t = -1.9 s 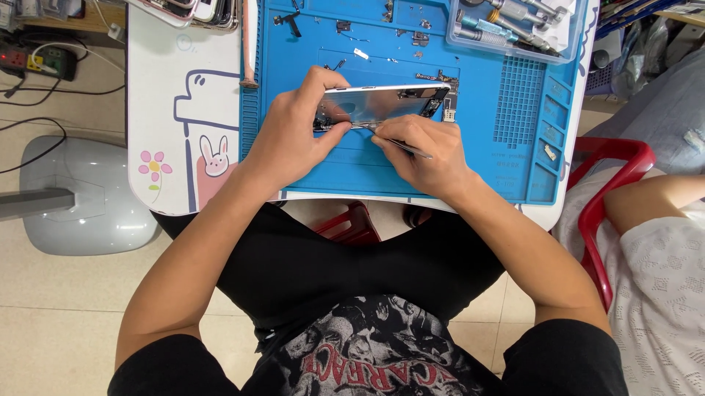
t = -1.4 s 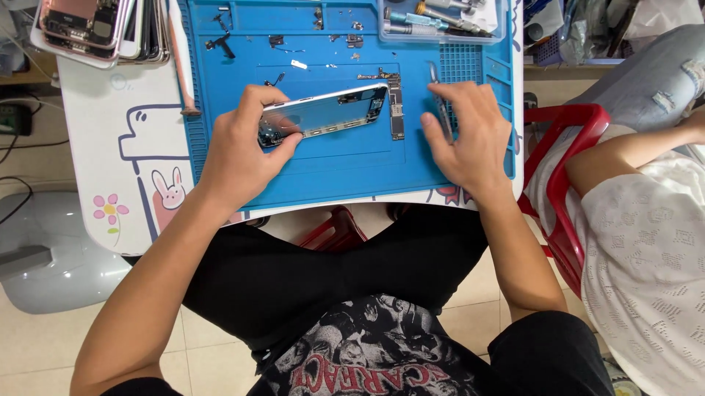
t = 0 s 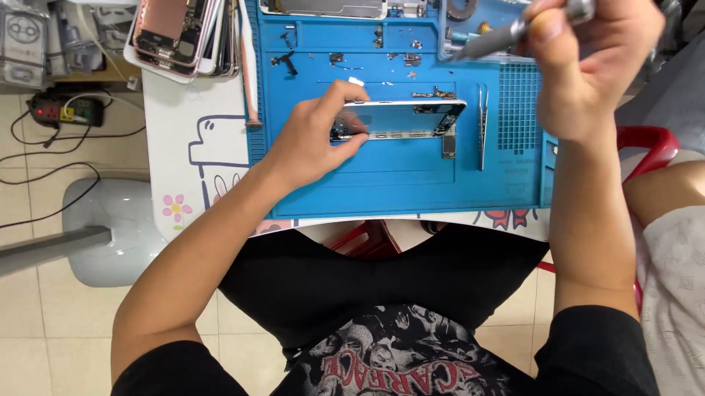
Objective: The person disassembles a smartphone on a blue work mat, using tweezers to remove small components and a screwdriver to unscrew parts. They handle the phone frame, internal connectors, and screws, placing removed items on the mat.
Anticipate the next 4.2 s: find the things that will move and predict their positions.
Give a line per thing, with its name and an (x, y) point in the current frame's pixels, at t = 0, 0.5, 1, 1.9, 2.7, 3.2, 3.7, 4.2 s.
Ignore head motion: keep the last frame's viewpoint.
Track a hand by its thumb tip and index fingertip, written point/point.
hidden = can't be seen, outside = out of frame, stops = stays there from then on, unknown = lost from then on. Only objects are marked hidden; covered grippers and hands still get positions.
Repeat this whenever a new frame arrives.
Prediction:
silver smartphone frame: (397, 120) (374, 123) (372, 122) (365, 123) stops
gray precision screwdriver: (518, 31) (395, 111) (394, 115) (379, 110) (374, 107) (371, 105) (369, 102) (375, 103)
right hand: (547, 13)/(528, 26) (376, 112)/(388, 112) (376, 113)/(388, 115) (366, 98)/(346, 74) (358, 93)/(343, 90) (375, 94)/(346, 91) (352, 91)/(342, 92) (346, 92)/(344, 93)

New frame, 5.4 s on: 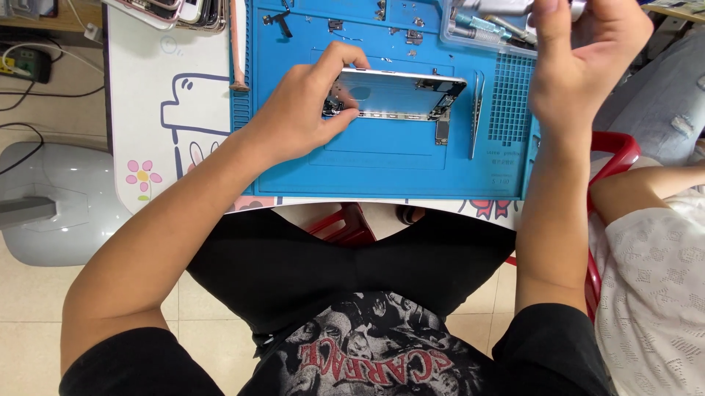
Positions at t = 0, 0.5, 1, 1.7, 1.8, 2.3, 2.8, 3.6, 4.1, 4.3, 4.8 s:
silver smartphone frame: (394, 96) (387, 87) (383, 73) (389, 85) (391, 88) (389, 91) (385, 97) (389, 93) (394, 91) stops
gray precision screwdriver: (527, 4) (521, 7) (512, 16) stops
left hand: (356, 116)/(361, 72) (351, 90)/(363, 55) (344, 73)/(352, 34) (354, 83)/(365, 46) (353, 86)/(368, 52) (351, 88)/(366, 53) (351, 86)/(369, 57) (342, 71)/(368, 55) (352, 88)/(374, 51) stops
right hand: outside/(538, 12) (538, 9)/(533, 10) (393, 104)/(400, 88) (362, 114)/(368, 119) (357, 118)/(367, 122) (358, 118)/(366, 124) (351, 115)/(352, 129) (354, 119)/(343, 126) (346, 124)/(351, 124) (350, 121)/(353, 127) (355, 117)/(360, 126)

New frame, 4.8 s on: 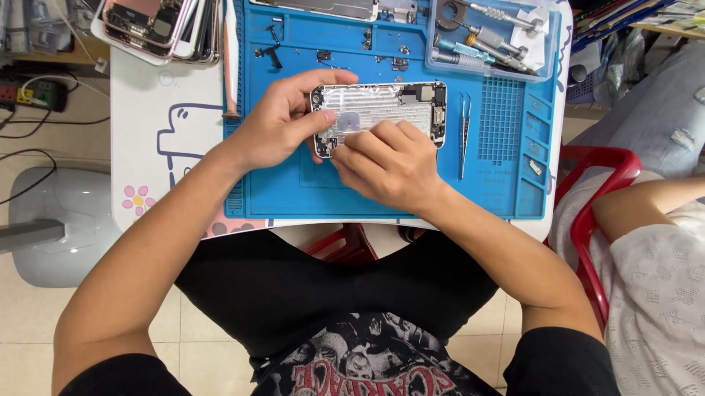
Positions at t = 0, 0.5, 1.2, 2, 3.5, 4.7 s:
silver smartphone frame: (378, 119) (372, 119) (389, 108) (389, 117) (388, 133) (390, 118)
left hand: (338, 114)/(357, 81) (333, 112)/(353, 81) (336, 131)/(340, 99) (335, 133)/(349, 108) (340, 146)/(349, 121) (339, 148)/(340, 110)
right hand: (338, 144)/(343, 153) (337, 143)/(332, 150) (349, 128)/(345, 135) (342, 141)/(347, 143) (348, 147)/(350, 153) (336, 142)/(354, 153)

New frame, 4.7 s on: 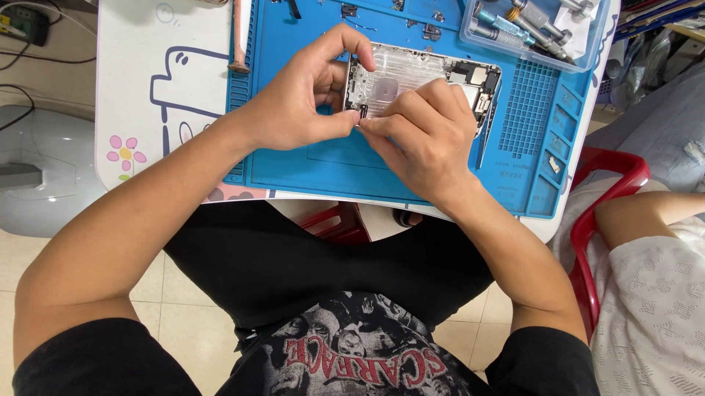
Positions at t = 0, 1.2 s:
right hand: (357, 110)/(376, 124) (360, 142)/(363, 124)

